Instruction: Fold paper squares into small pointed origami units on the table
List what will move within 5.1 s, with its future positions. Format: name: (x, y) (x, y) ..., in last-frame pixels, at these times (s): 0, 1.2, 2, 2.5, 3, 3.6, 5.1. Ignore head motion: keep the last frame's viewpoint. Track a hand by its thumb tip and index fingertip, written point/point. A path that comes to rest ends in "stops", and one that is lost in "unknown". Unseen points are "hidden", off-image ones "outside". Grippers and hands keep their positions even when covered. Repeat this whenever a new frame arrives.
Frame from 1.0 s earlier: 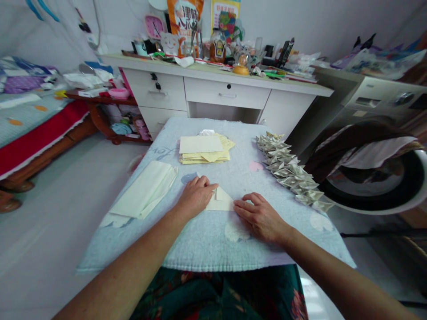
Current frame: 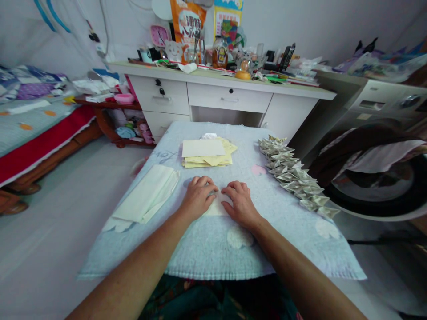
left hand: (214, 195)/(218, 191) (214, 216)/(217, 210) (209, 207)/(212, 210) (208, 207)/(211, 208) (211, 207)/(215, 208) (211, 202)/(208, 203) (203, 202)/(200, 202)
right hand: (224, 202)/(221, 193) (219, 218)/(221, 207) (225, 207)/(226, 209) (220, 214)/(221, 206) (225, 205)/(222, 206) (228, 200)/(230, 202) (208, 202)/(220, 198)

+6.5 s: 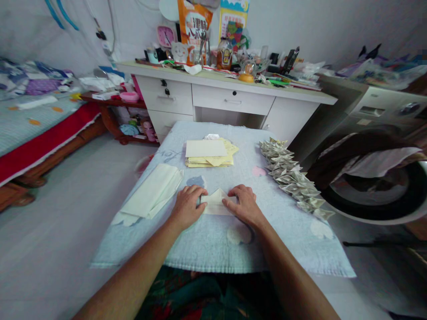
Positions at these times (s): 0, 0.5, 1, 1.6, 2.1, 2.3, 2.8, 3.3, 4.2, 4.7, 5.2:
cream origami paper: (216, 204) (215, 198) (221, 192) (219, 199) (221, 202) (223, 200) (223, 201) (220, 198) stops
left hand: (204, 203)/(207, 196) (211, 198)/(210, 195) (215, 200)/(213, 191) (210, 208)/(217, 207) (208, 210)/(215, 208) (212, 208)/(215, 209) (210, 208)/(213, 210) (210, 200)/(208, 203) (208, 197)/(202, 203) (207, 198)/(202, 202) (212, 205)/(219, 203)
right hand: (224, 201)/(228, 197) (224, 196)/(228, 191) (220, 193)/(219, 190) (229, 203)/(225, 201) (237, 210)/(229, 208) (240, 210)/(232, 207) (240, 210)/(232, 204) (235, 199)/(234, 203) (235, 199)/(238, 203) stops

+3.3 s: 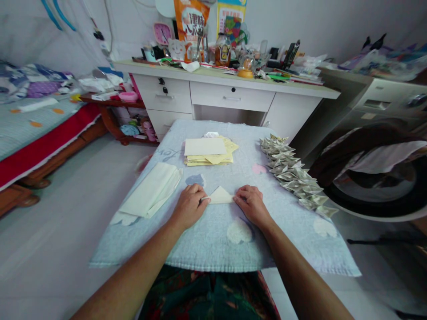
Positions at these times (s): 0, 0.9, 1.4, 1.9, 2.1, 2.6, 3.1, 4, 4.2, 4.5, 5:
left hand: (209, 199)/(207, 202) (207, 196)/(202, 202) (207, 196)/(202, 201) (212, 203)/(219, 202) (211, 207)/(222, 202) (211, 209)/(223, 203) (210, 207)/(218, 206) (205, 200)/(203, 198) (205, 201)/(204, 199) stops
right hand: (235, 197)/(234, 201) (235, 197)/(238, 201) (235, 197)/(238, 201) (235, 196)/(238, 199) (235, 196)/(238, 199) (245, 191)/(241, 188) (231, 202)/(220, 202) (211, 224)/(210, 203) (219, 224)/(216, 205) (235, 218)/(231, 205) (243, 214)/(238, 205)

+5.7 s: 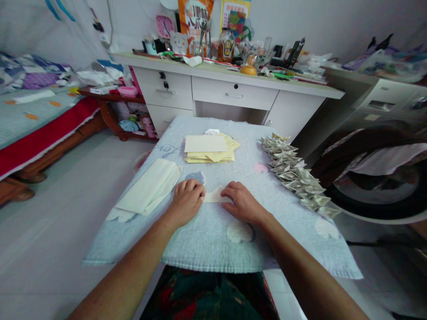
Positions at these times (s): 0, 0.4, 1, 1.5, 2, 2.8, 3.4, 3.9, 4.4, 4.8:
left hand: (201, 197)/(204, 197) (212, 206)/(222, 204) (211, 208)/(225, 204) (211, 208)/(226, 204) (211, 209)/(227, 203) (215, 208)/(226, 201) (213, 209)/(224, 203) (214, 208)/(224, 203) (189, 212)/(200, 205) (203, 203)/(211, 187)
right hand: (223, 205)/(221, 198) (228, 200)/(230, 194) (235, 194)/(235, 196) (234, 193)/(234, 194) (235, 195)/(234, 196) (227, 199)/(230, 195) (242, 198)/(242, 188) (229, 197)/(223, 199) (222, 204)/(223, 199) (221, 202)/(223, 202)

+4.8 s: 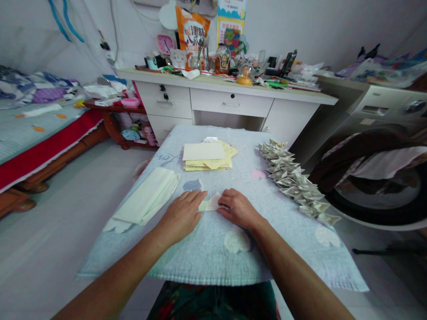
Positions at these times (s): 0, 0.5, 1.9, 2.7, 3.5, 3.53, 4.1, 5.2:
cream origami paper: (211, 203) (218, 187) (225, 187) (225, 188) (229, 193) (229, 192) (232, 194) (226, 197)
left hand: (200, 212)/(208, 195) (215, 195)/(200, 161) (227, 202)/(224, 190) (226, 198)/(224, 188) (226, 206)/(220, 177) (226, 206)/(221, 177) (227, 199)/(225, 181) (220, 189)/(222, 191)
right hand: (219, 210)/(221, 210) (232, 190)/(229, 194) (225, 193)/(227, 194) (226, 192)/(227, 194) (225, 194)/(226, 190) (225, 193)/(226, 191) (228, 193)/(225, 192) (230, 193)/(225, 193)

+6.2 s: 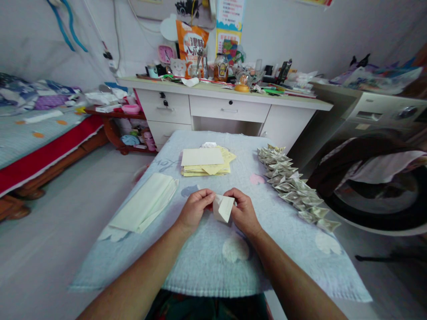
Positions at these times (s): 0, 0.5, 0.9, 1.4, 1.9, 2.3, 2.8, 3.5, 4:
left hand: (216, 195)/(215, 201) (217, 195)/(215, 198) (213, 193)/(210, 189) (208, 188)/(214, 194) (216, 201)/(217, 199) (216, 202)/(218, 197) (217, 203)/(220, 198) (214, 204)/(221, 201) (213, 204)/(220, 204)
right hand: (226, 203)/(224, 203) (223, 200)/(223, 201) (221, 202)/(223, 188) (225, 200)/(224, 203) (225, 202)/(223, 201) (224, 203)/(219, 201) (224, 206)/(217, 203) (221, 207)/(213, 206) (221, 207)/(215, 207)

